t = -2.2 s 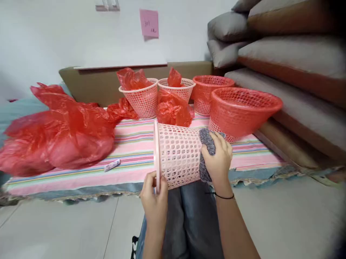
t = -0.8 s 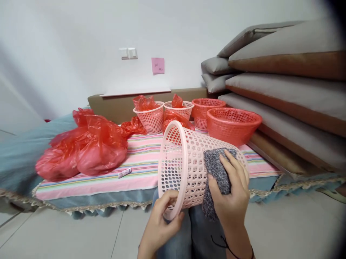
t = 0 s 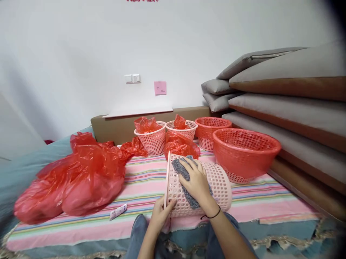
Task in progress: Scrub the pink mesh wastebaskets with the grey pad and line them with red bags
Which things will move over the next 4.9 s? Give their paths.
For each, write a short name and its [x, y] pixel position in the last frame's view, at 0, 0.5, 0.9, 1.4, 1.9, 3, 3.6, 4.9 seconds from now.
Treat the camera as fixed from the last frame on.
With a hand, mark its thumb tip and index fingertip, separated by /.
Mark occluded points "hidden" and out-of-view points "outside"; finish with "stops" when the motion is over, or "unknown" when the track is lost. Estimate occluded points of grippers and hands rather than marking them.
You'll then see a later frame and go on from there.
pink mesh wastebasket: [196, 187] [193, 174] [185, 168] [185, 168] [187, 167] [186, 169] stops
grey scrubbing pad: [189, 180] [186, 168] [201, 165] [189, 167] [180, 168] [189, 169] [200, 169] [203, 168]
left hand: [179, 198]/[177, 207] [172, 156]/[178, 158] [169, 168]/[171, 170] [172, 169]/[173, 171] [172, 170]/[178, 170] [173, 168]/[171, 161] [175, 173]/[170, 160] [175, 180]/[175, 168]
right hand: [183, 174]/[180, 161] [178, 166]/[173, 154] [199, 157]/[200, 151] [188, 163]/[187, 153] [176, 173]/[174, 160] [184, 169]/[184, 157] [197, 162]/[198, 152] [200, 161]/[202, 152]

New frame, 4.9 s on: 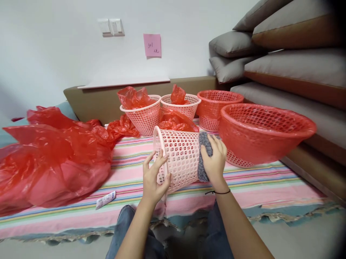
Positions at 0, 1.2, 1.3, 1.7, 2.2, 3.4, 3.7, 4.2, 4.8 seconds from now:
pink mesh wastebasket: [181, 158] [184, 160] [184, 160] [188, 165] [187, 164] [186, 164] [186, 163] [186, 164] [185, 168]
grey scrubbing pad: [204, 155] [211, 155] [210, 155] [180, 165] [184, 165] [191, 162] [186, 164] [192, 162] [214, 159]
left hand: [168, 172]/[168, 157] [165, 149]/[163, 133] [167, 151]/[165, 135] [167, 166]/[165, 146] [167, 164]/[165, 146] [169, 165]/[166, 146] [168, 164]/[166, 145] [172, 168]/[169, 150] [165, 162]/[161, 148]
right hand: [202, 146]/[205, 134] [210, 145]/[213, 135] [210, 145]/[213, 136] [176, 159]/[174, 143] [180, 158]/[178, 142] [188, 154]/[186, 140] [183, 155]/[181, 139] [189, 155]/[189, 140] [213, 148]/[214, 137]

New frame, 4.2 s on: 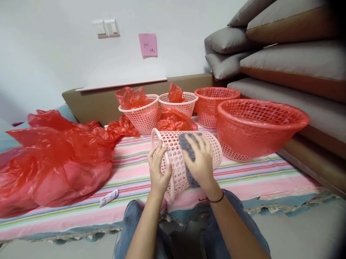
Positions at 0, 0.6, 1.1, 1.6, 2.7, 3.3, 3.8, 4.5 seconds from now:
pink mesh wastebasket: [184, 159] [183, 163] [187, 165] [193, 161] [189, 158] stops
grey scrubbing pad: [190, 158] [211, 154] [216, 154] [186, 161] [189, 154] [189, 155] [212, 152] [214, 152]
left hand: [171, 163]/[167, 147] [163, 158]/[159, 145] [169, 150]/[160, 134] [178, 164]/[169, 139] [171, 154]/[166, 138] [173, 157]/[169, 141] [176, 162]/[172, 144] [178, 163]/[173, 145]
right hand: [187, 151]/[186, 136] [210, 144]/[211, 133] [213, 144]/[214, 134] [182, 155]/[176, 141] [184, 148]/[178, 135] [185, 153]/[181, 139] [209, 142]/[209, 131] [211, 142]/[211, 131]

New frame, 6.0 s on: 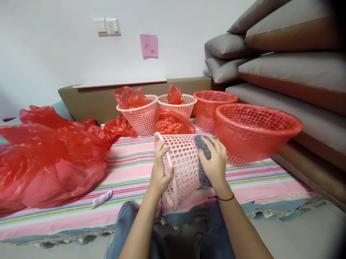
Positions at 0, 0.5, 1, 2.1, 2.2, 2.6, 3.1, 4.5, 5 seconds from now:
pink mesh wastebasket: [185, 163] [184, 164] [186, 164] [185, 166] [185, 166] [185, 161] [183, 156] stops
grey scrubbing pad: [203, 158] [211, 156] [193, 160] [216, 157] [216, 157] [214, 156] [196, 159] [190, 161] [183, 162]
left hand: [174, 167]/[170, 148] [174, 168]/[170, 149] [173, 168]/[168, 148] [180, 177]/[169, 155] [177, 173]/[163, 153] [171, 164]/[164, 152] [180, 190]/[179, 173] [171, 168]/[167, 149] [167, 159]/[157, 145]
right hand: [201, 150]/[200, 139] [209, 146]/[209, 135] [189, 154]/[187, 140] [215, 148]/[217, 138] [215, 148]/[217, 138] [214, 148]/[217, 138] [195, 151]/[195, 139] [189, 155]/[186, 142] [181, 160]/[177, 146]

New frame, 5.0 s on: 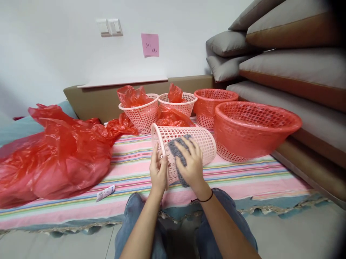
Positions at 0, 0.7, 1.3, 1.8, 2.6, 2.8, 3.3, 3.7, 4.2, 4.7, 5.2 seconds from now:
grey scrubbing pad: [181, 158] [187, 159] [200, 153] [202, 153] [183, 161] [183, 160] [181, 159] [180, 160] [196, 154] [175, 159] [191, 154]
left hand: [166, 154]/[156, 141] [169, 159]/[155, 143] [169, 161]/[156, 143] [168, 165]/[155, 147] [167, 163]/[153, 149] [166, 163]/[153, 150] [165, 163]/[152, 151] [166, 162]/[152, 150] [167, 165]/[152, 151] [163, 163]/[155, 152] [165, 167]/[158, 156]
right hand: [180, 155]/[176, 142] [185, 155]/[183, 142] [199, 145]/[200, 135] [200, 145]/[201, 135] [178, 156]/[186, 137] [176, 159]/[190, 137] [185, 153]/[183, 141] [178, 159]/[175, 145] [193, 148]/[196, 136] [170, 164]/[166, 147] [188, 154]/[187, 139]

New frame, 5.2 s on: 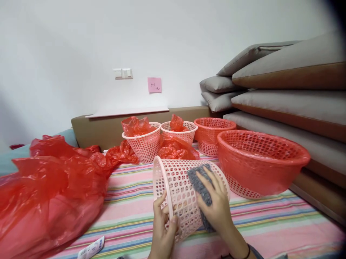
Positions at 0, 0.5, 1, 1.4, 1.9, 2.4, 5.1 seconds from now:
grey scrubbing pad: [203, 192] [190, 196] [197, 197] [212, 191] [193, 196] [212, 192] [212, 190]
right hand: [199, 191]/[196, 173] [190, 203]/[183, 184] [193, 197]/[190, 178] [207, 181]/[209, 168] [191, 195]/[187, 177] [208, 182]/[211, 169] [209, 182]/[211, 168]

